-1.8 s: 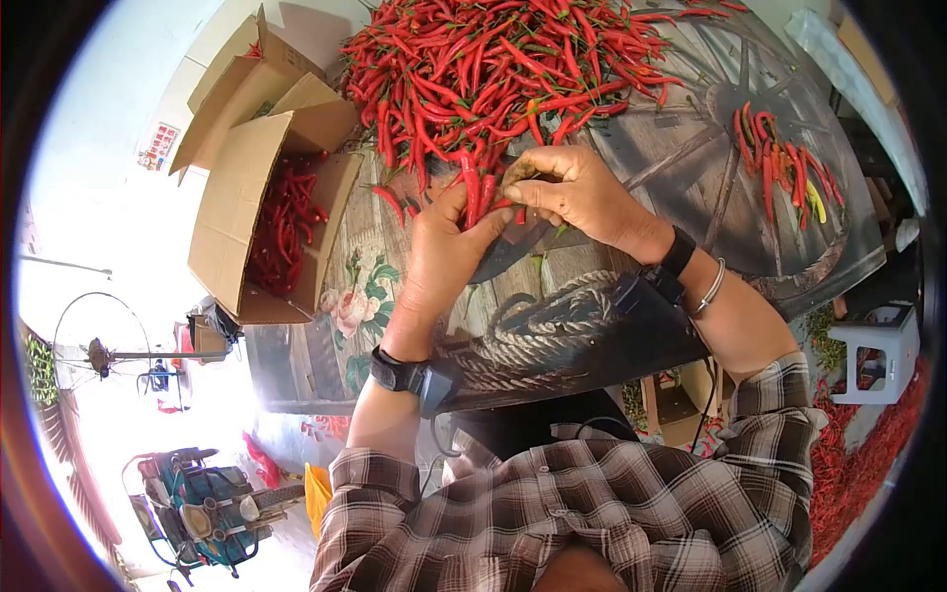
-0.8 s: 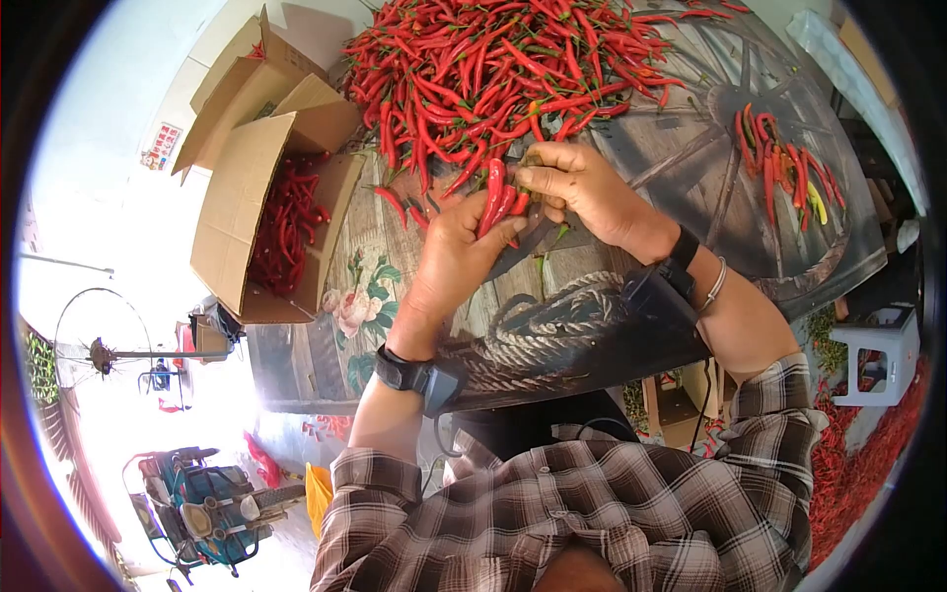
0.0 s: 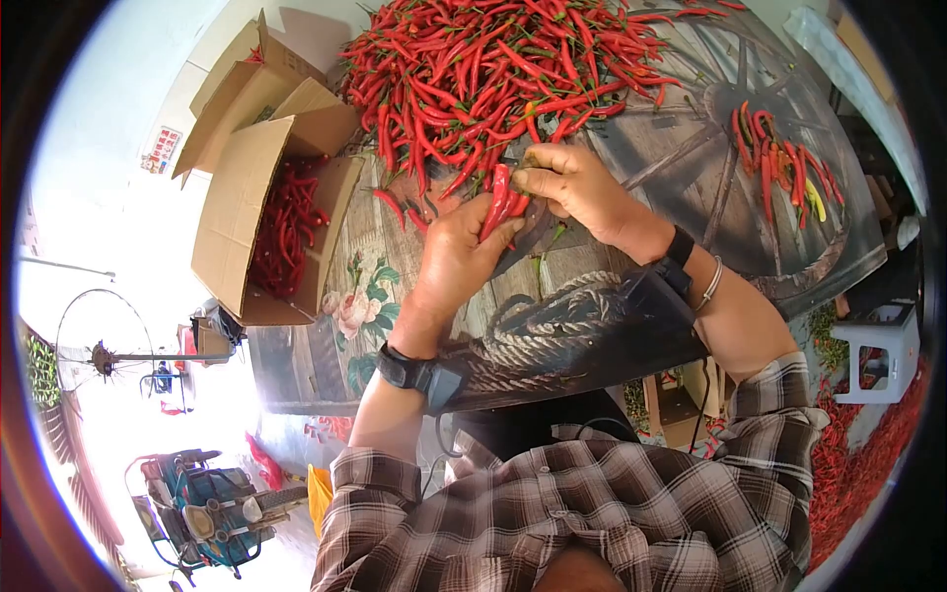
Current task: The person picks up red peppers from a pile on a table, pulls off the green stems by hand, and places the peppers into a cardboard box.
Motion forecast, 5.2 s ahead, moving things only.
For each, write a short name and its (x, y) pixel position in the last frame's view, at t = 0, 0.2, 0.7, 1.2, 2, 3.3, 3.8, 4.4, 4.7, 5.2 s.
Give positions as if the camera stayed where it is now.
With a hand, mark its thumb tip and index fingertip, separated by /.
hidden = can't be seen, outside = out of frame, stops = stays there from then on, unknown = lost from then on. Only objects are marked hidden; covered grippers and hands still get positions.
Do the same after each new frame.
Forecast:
bunch of red peppers: (503, 201) (504, 201) (426, 180) (367, 189) (465, 193) hidden hidden hidden hidden hidden
curved red pepper: (416, 219) (416, 219) (416, 219) (416, 219) (416, 219) (416, 219) (431, 235) (482, 205) (497, 218) (506, 207)
left hand: (518, 223)/(509, 212) (521, 224)/(514, 209) (455, 185)/(452, 175) (388, 190)/(374, 184) (482, 207)/(484, 207) (266, 210)/(276, 195) (432, 206)/(420, 211) (489, 207)/(483, 205) (506, 215)/(504, 213) (510, 216)/(507, 204)
right hand: (515, 175)/(528, 192) (522, 173)/(515, 180) (535, 146)/(530, 163) (536, 148)/(515, 144) (523, 163)/(507, 168) (535, 162)/(544, 162) (533, 160)/(535, 161) (513, 187)/(519, 194) (512, 191)/(520, 201) (526, 163)/(525, 184)

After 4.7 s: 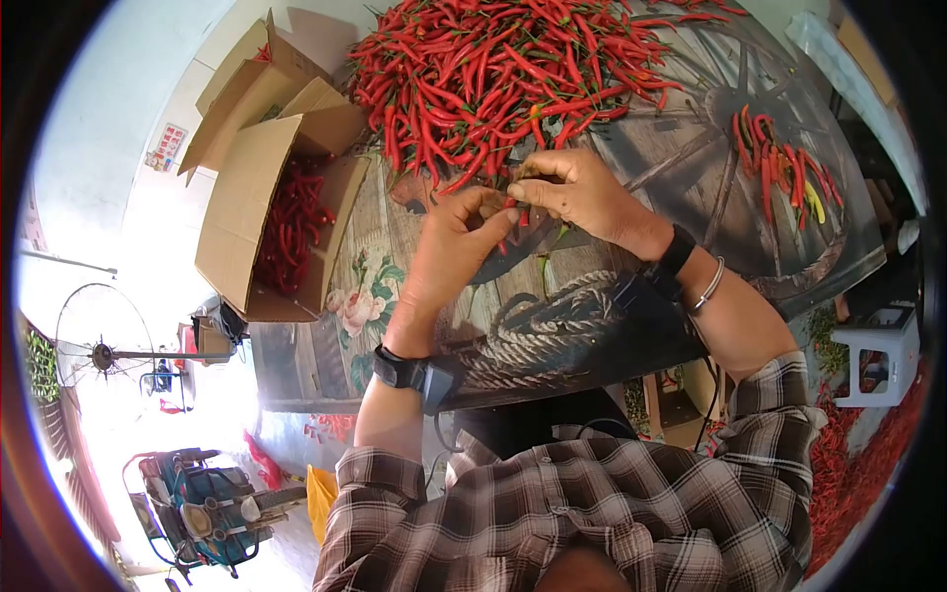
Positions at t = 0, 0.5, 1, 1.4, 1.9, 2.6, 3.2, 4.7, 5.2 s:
handful of red peppers: hidden hidden (461, 180) (466, 186) (475, 180) (508, 210) (513, 214) (519, 214) (461, 181)
left hand: (512, 214)/(509, 213) (516, 215)/(512, 203) (464, 194)/(455, 174) (466, 202)/(453, 193) (464, 196)/(461, 205) (518, 214)/(514, 210) (524, 230)/(522, 218) (528, 229)/(524, 218) (474, 190)/(479, 188)
right hand: (517, 191)/(525, 200) (532, 163)/(530, 183) (540, 155)/(523, 159) (538, 155)/(520, 165) (530, 164)/(513, 176) (521, 182)/(527, 193) (525, 180)/(530, 192) (524, 174)/(529, 194) (530, 164)/(524, 172)

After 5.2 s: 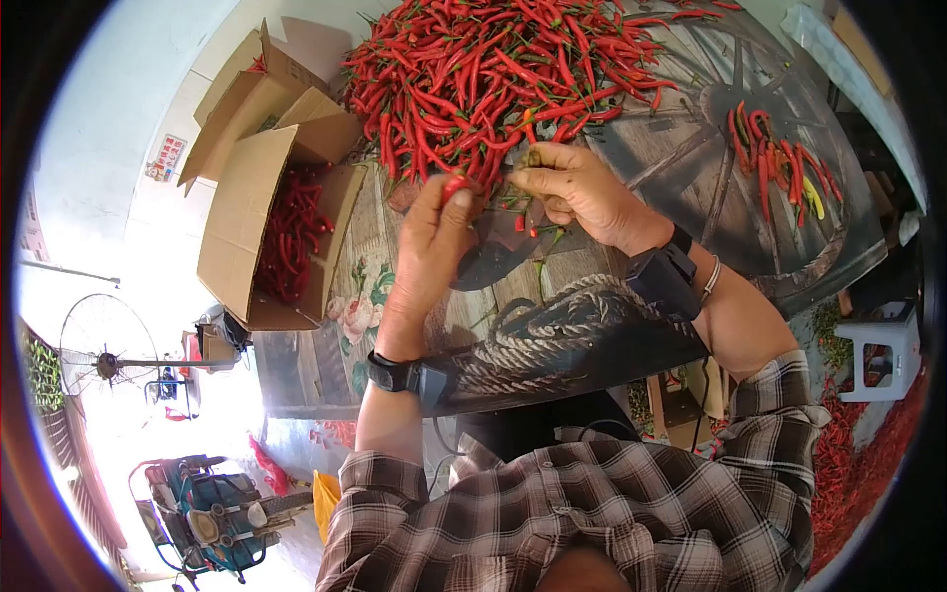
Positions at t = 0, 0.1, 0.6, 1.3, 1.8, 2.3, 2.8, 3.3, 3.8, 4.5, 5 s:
handful of red peppers: (454, 188) (429, 177) (454, 182) (477, 213) (478, 213) (467, 202) (421, 185) (469, 181) (445, 199) (477, 214) (448, 198)
left hand: (468, 197)/(473, 195) (446, 186)/(452, 180) (462, 184)/(451, 163) (503, 214)/(493, 201) (504, 216)/(491, 207) (486, 202)/(473, 202) (450, 176)/(445, 188) (492, 190)/(475, 186) (474, 196)/(473, 208) (506, 220)/(499, 228) (478, 191)/(475, 205)
right hand: (522, 170)/(517, 178) (520, 176)/(511, 176) (520, 179)/(505, 186) (518, 177)/(510, 184) (517, 177)/(518, 184) (512, 209)/(520, 213) (531, 153)/(533, 158) (532, 154)/(530, 162) (525, 160)/(517, 169) (532, 154)/(523, 162) (534, 147)/(532, 149)

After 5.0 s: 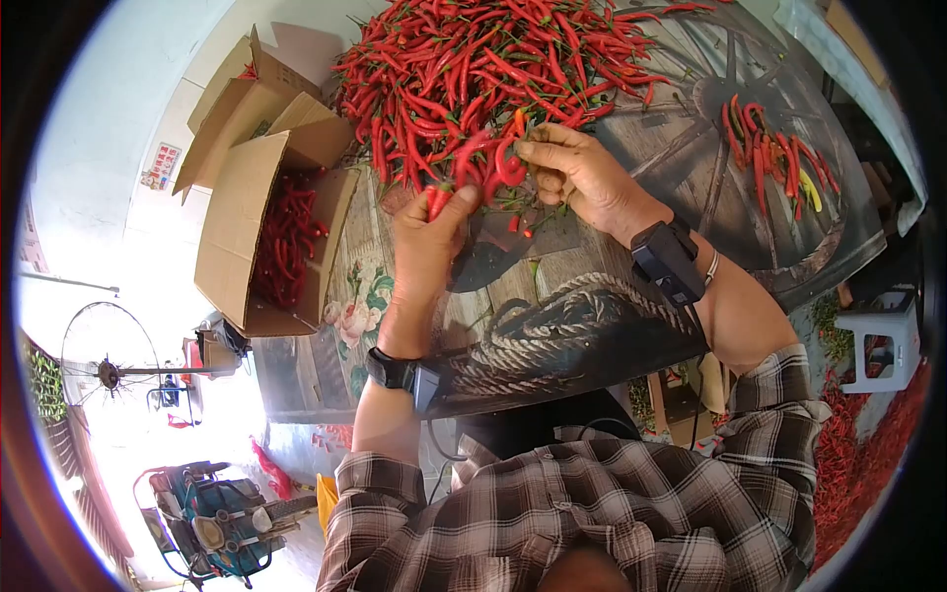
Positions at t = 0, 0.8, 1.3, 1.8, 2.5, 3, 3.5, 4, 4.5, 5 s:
handful of red peppers: (440, 200) (445, 200) (447, 201) (446, 224) (473, 222) (459, 214) (478, 225) (488, 232) (475, 220) (490, 233)
left hand: (469, 193)/(467, 206) (478, 195)/(469, 188) (482, 195)/(471, 186) (474, 210)/(456, 172) (497, 219)/(485, 187) (478, 204)/(488, 217) (476, 201)/(495, 216) (508, 231)/(518, 230) (477, 205)/(492, 211) (506, 230)/(518, 224)
right hand: (525, 147)/(522, 149) (509, 170)/(510, 175) (506, 181)/(508, 184) (510, 177)/(513, 181) (513, 173)/(507, 184) (501, 185)/(489, 181) (500, 187)/(488, 191) (507, 180)/(502, 201) (504, 187)/(491, 193) (506, 186)/(495, 200)

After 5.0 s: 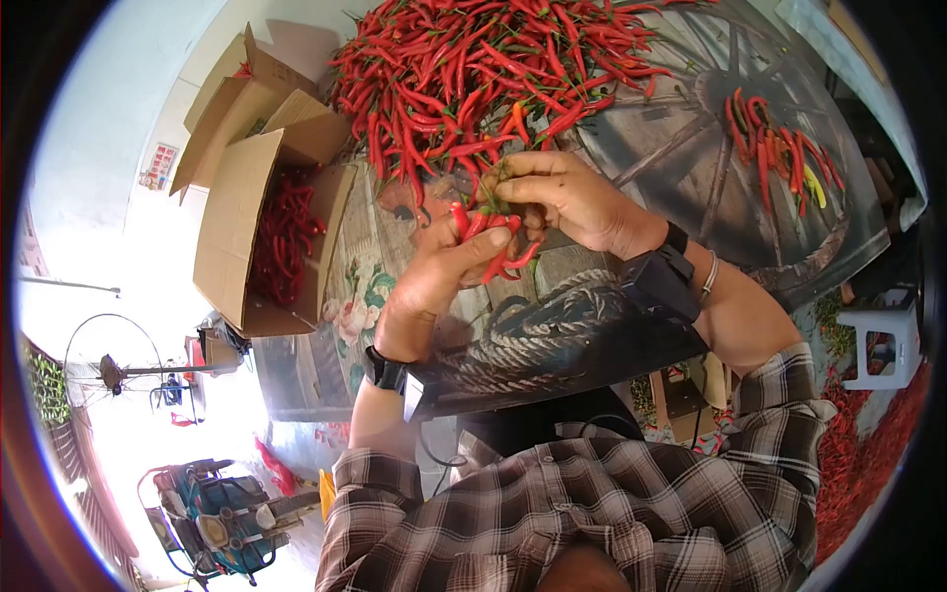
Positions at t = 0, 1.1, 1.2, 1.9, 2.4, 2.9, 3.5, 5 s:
handful of red peppers: (487, 231) (300, 210) (292, 221) hidden hidden hidden hidden hidden
bunch of long red peppers: hidden hidden hidden hidden (412, 155) (398, 157) (472, 161) (476, 192)
left hand: (504, 227)/(516, 221) (316, 218)/(293, 202) (300, 230)/(267, 221) (359, 199)/(347, 188) (428, 167)/(400, 142) (396, 181)/(376, 147) (458, 185)/(466, 170) (484, 196)/(492, 201)
right hand: (504, 182)/(492, 197) (511, 156)/(521, 184) (510, 160)/(520, 187) (526, 134)/(531, 162) (516, 149)/(515, 168) (514, 149)/(511, 168) (509, 164)/(512, 173) (507, 166)/(495, 174)

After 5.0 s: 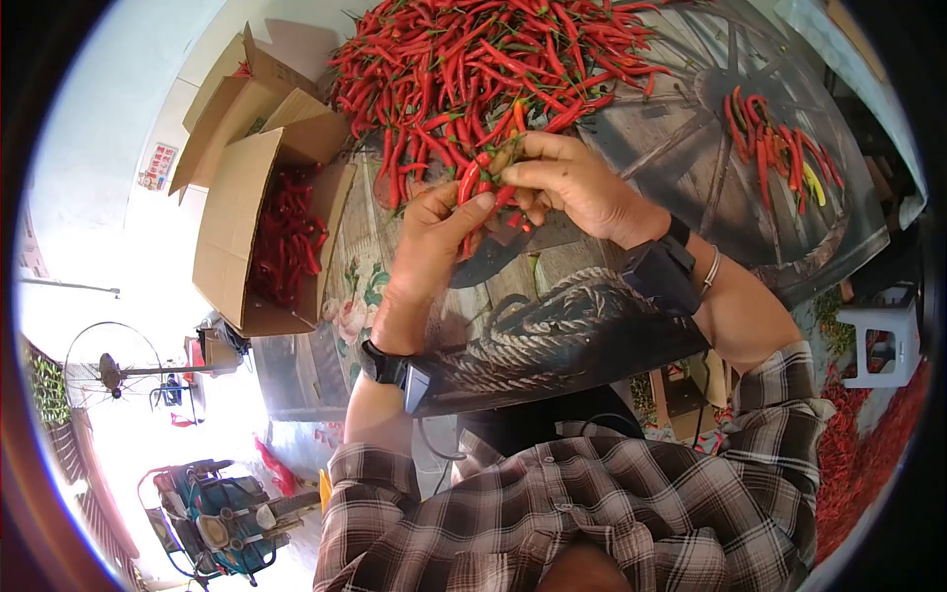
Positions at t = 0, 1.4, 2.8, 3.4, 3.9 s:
bunch of long red peppers: (476, 189) (497, 195) (481, 192) (496, 211) (511, 210)
left hand: (485, 194)/(492, 199) (502, 205)/(511, 197) (477, 186)/(493, 186) (501, 209)/(511, 221) (513, 215)/(521, 221)
right hand: (507, 164)/(495, 171) (512, 169)/(507, 173) (517, 147)/(504, 157) (499, 186)/(495, 185) (513, 169)/(512, 179)

